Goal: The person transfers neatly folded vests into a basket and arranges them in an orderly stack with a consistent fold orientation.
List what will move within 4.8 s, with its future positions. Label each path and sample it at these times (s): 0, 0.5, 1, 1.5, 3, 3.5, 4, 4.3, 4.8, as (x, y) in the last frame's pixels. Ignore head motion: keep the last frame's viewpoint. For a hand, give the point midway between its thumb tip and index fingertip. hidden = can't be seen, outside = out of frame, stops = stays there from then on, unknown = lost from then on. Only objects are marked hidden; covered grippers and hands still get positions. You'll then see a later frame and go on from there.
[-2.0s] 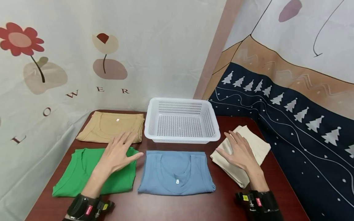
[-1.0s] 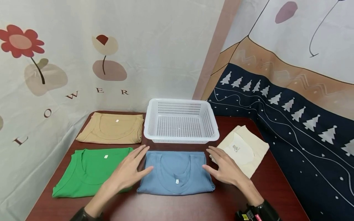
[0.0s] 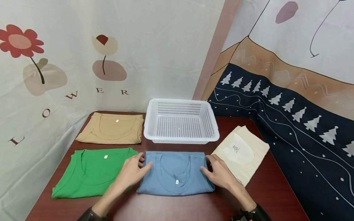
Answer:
folded blue vest: (176, 174) (176, 174) (176, 174) (176, 174) (177, 177) (176, 175) (175, 171) (176, 166) (177, 155)
left hand: (147, 159) (147, 159) (148, 161) (150, 163) (151, 171) (149, 167) (149, 164) (149, 159) (149, 148)
right hand: (205, 163) (203, 163) (204, 162) (204, 162) (203, 168) (203, 166) (205, 162) (206, 157) (209, 146)

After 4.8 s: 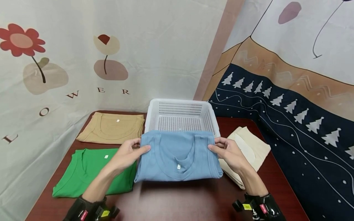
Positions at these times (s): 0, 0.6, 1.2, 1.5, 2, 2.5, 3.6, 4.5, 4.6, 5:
folded blue vest: (178, 156) (179, 143) (180, 131) (181, 126) (181, 121) (182, 118) (183, 119) (181, 123) stops
left hand: (150, 148) (152, 135) (154, 122) (155, 118) (156, 111) (158, 110) (159, 111) (162, 113) (163, 113) (165, 115)
right hand: (210, 146) (211, 135) (211, 124) (210, 119) (209, 114) (207, 110) (205, 112) (201, 116) stops

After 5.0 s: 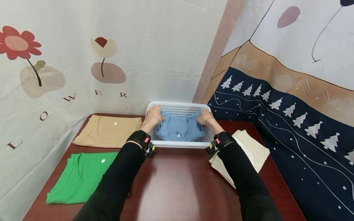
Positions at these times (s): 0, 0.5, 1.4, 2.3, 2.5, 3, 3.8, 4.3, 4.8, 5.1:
left hand: (163, 118) (160, 120) (160, 123) (169, 124) (169, 124) (168, 116) (170, 116) (166, 119) (159, 126) (150, 131)
right hand: (201, 120) (201, 121) (201, 123) (194, 123) (194, 122) (192, 118) (189, 118) (188, 121) (181, 127) (176, 132)

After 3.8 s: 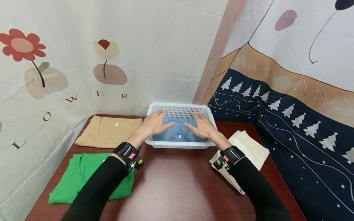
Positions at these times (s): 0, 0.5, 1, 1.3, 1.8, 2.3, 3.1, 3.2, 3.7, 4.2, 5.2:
left hand: (170, 117) (167, 119) (160, 126) (151, 131) (136, 137) (121, 140) (94, 148) (90, 149) (79, 153) (75, 159) (71, 166)
right hand: (190, 118) (188, 121) (182, 128) (176, 132) (165, 140) (155, 148) (133, 163) (132, 164) (132, 162) (134, 163) (130, 169)

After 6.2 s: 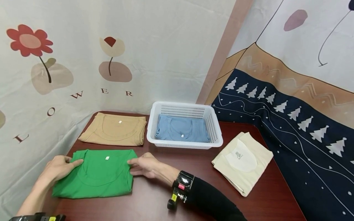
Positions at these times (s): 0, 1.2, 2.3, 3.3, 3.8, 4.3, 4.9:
folded green vest: (98, 174) (98, 174) (102, 171) (112, 158) (128, 146) (145, 139) (160, 132)
left hand: (75, 166) (76, 162) (74, 157) (86, 147) (99, 138) (120, 128) (135, 122)
right hand: (126, 165) (124, 169) (128, 164) (140, 150) (156, 139) (171, 132) (185, 128)

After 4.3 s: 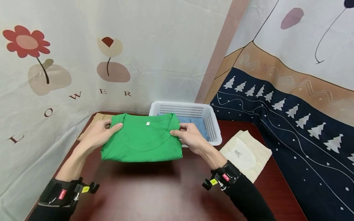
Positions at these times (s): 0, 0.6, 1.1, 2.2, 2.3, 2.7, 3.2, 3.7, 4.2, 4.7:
folded green vest: (144, 138) (159, 132) (168, 127) (179, 118) (180, 118) (182, 118) (182, 122) (182, 124) stops
left hand: (119, 128) (134, 122) (145, 117) (156, 109) (157, 109) (160, 110) (159, 114) (160, 115) (161, 116) (162, 119)
right hand: (170, 132) (184, 127) (193, 122) (202, 114) (202, 113) (206, 114) (206, 117) (204, 121) stops

